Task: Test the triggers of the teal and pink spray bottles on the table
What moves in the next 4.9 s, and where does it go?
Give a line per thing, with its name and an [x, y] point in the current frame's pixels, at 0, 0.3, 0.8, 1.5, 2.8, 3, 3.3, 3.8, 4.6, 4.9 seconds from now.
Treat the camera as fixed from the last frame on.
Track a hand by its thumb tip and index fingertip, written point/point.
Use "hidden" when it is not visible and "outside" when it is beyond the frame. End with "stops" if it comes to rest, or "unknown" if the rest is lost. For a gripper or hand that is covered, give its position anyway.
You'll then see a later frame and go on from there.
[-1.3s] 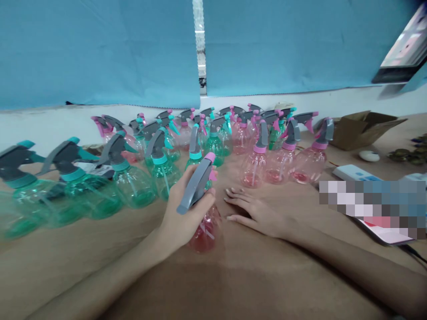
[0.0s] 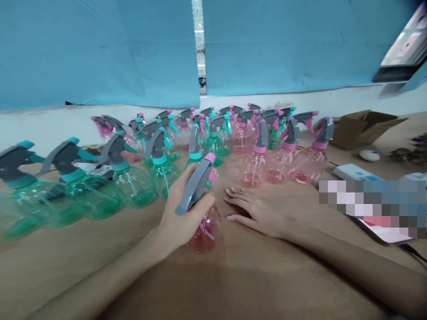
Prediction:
pink spray bottle with grey head: [202, 215] [201, 216] [201, 218] [201, 216] [200, 219] [200, 218] [200, 220] [210, 209] [230, 182] [227, 166]
left hand: [207, 192]/[209, 186] [208, 195]/[212, 188] [208, 195]/[211, 189] [209, 190]/[209, 185] [209, 194]/[206, 191] [209, 194]/[203, 195] [207, 197]/[207, 197] [218, 183]/[219, 169] [236, 179]/[221, 152] [216, 212]/[216, 196]
right hand: [231, 221]/[223, 199] [231, 220]/[223, 199] [231, 221]/[223, 199] [230, 220]/[225, 199] [230, 220]/[224, 200] [231, 220]/[224, 200] [230, 220]/[223, 200] [234, 230]/[225, 197] [230, 194]/[232, 175] [225, 175]/[231, 159]

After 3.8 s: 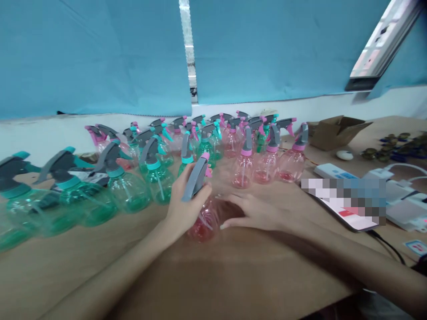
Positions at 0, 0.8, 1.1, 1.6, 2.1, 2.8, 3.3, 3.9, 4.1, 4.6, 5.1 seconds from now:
pink spray bottle with grey head: [202, 208] [220, 184] [218, 169] stops
pink spray bottle with grey head: [244, 164] [244, 164] [244, 164] [244, 164] [244, 164] [245, 165] [240, 195] [186, 222] [186, 217] [183, 216] [179, 219]
left hand: [208, 184]/[209, 171] [224, 180]/[211, 157] [208, 211]/[207, 197] [223, 217]/[223, 208] [228, 212]/[230, 205] [233, 205]/[236, 203] [221, 203]/[216, 185] [196, 195]/[200, 175] [198, 192]/[201, 169] [188, 195]/[194, 183] [185, 198]/[191, 196]
right hand: [225, 227]/[217, 198] [221, 195]/[222, 177] [217, 178]/[221, 163] [216, 174]/[222, 158] [245, 168]/[244, 160] [237, 163]/[247, 159] [227, 216]/[238, 185] [173, 259]/[192, 205] [193, 251]/[193, 203] [218, 236]/[210, 210] [219, 239]/[210, 209]

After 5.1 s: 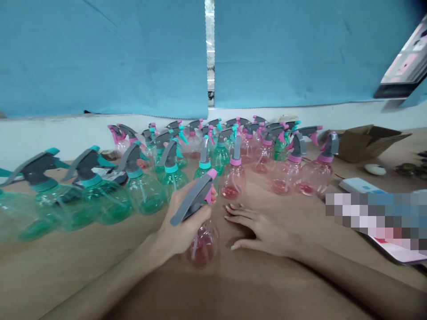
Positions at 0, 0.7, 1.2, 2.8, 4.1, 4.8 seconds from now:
left hand: [206, 206]/[212, 203] [207, 200]/[210, 194] [208, 199]/[208, 195] [207, 199]/[208, 199] [208, 198]/[213, 189] [209, 198]/[215, 186]

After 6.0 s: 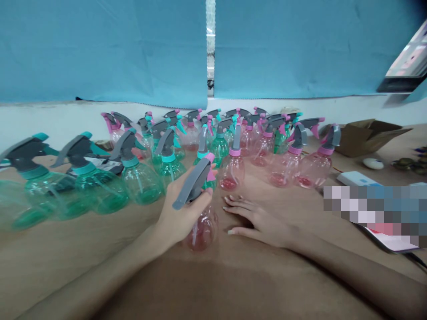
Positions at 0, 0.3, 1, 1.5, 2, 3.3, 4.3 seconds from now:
left hand: [208, 188]/[214, 173] [208, 188]/[214, 170] [208, 187]/[214, 173] [208, 188]/[215, 172] [205, 194]/[206, 195] [210, 191]/[217, 180] [207, 197]/[206, 200]

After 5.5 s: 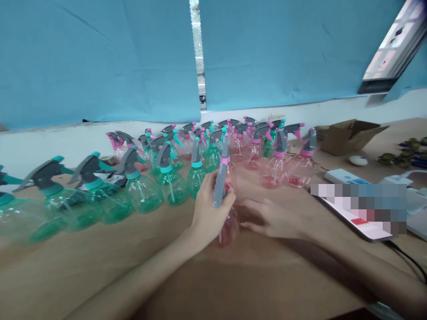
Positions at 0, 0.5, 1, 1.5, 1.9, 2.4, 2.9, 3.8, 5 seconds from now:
pink spray bottle with grey head: [225, 213] [259, 185] [254, 172] [250, 167] stops
pink spray bottle with grey head: [275, 165] [275, 165] [275, 165] [275, 165] [275, 165] [275, 165] [276, 167] [227, 208] [197, 216]
left hand: [230, 190]/[229, 174] [278, 168]/[265, 150] [244, 211]/[252, 197] [246, 215]/[255, 206] [242, 208]/[249, 198] [253, 191]/[251, 181] [261, 193]/[259, 183] [236, 187]/[233, 169] [199, 194]/[203, 185]
right hand: [244, 225]/[231, 207] [259, 199]/[262, 180] [255, 179]/[256, 166] [252, 170]/[255, 162] [253, 171]/[257, 152] [281, 164]/[287, 151] [274, 164]/[282, 159] [216, 235]/[223, 197] [224, 240]/[215, 213]

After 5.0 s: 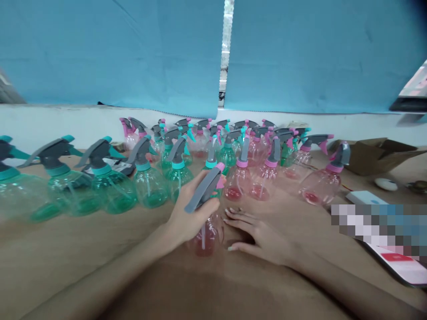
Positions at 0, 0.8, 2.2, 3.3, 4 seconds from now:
left hand: [213, 198]/[219, 188] [213, 196]/[219, 184] [213, 199]/[223, 184] [217, 197]/[224, 179] [217, 195]/[224, 178]

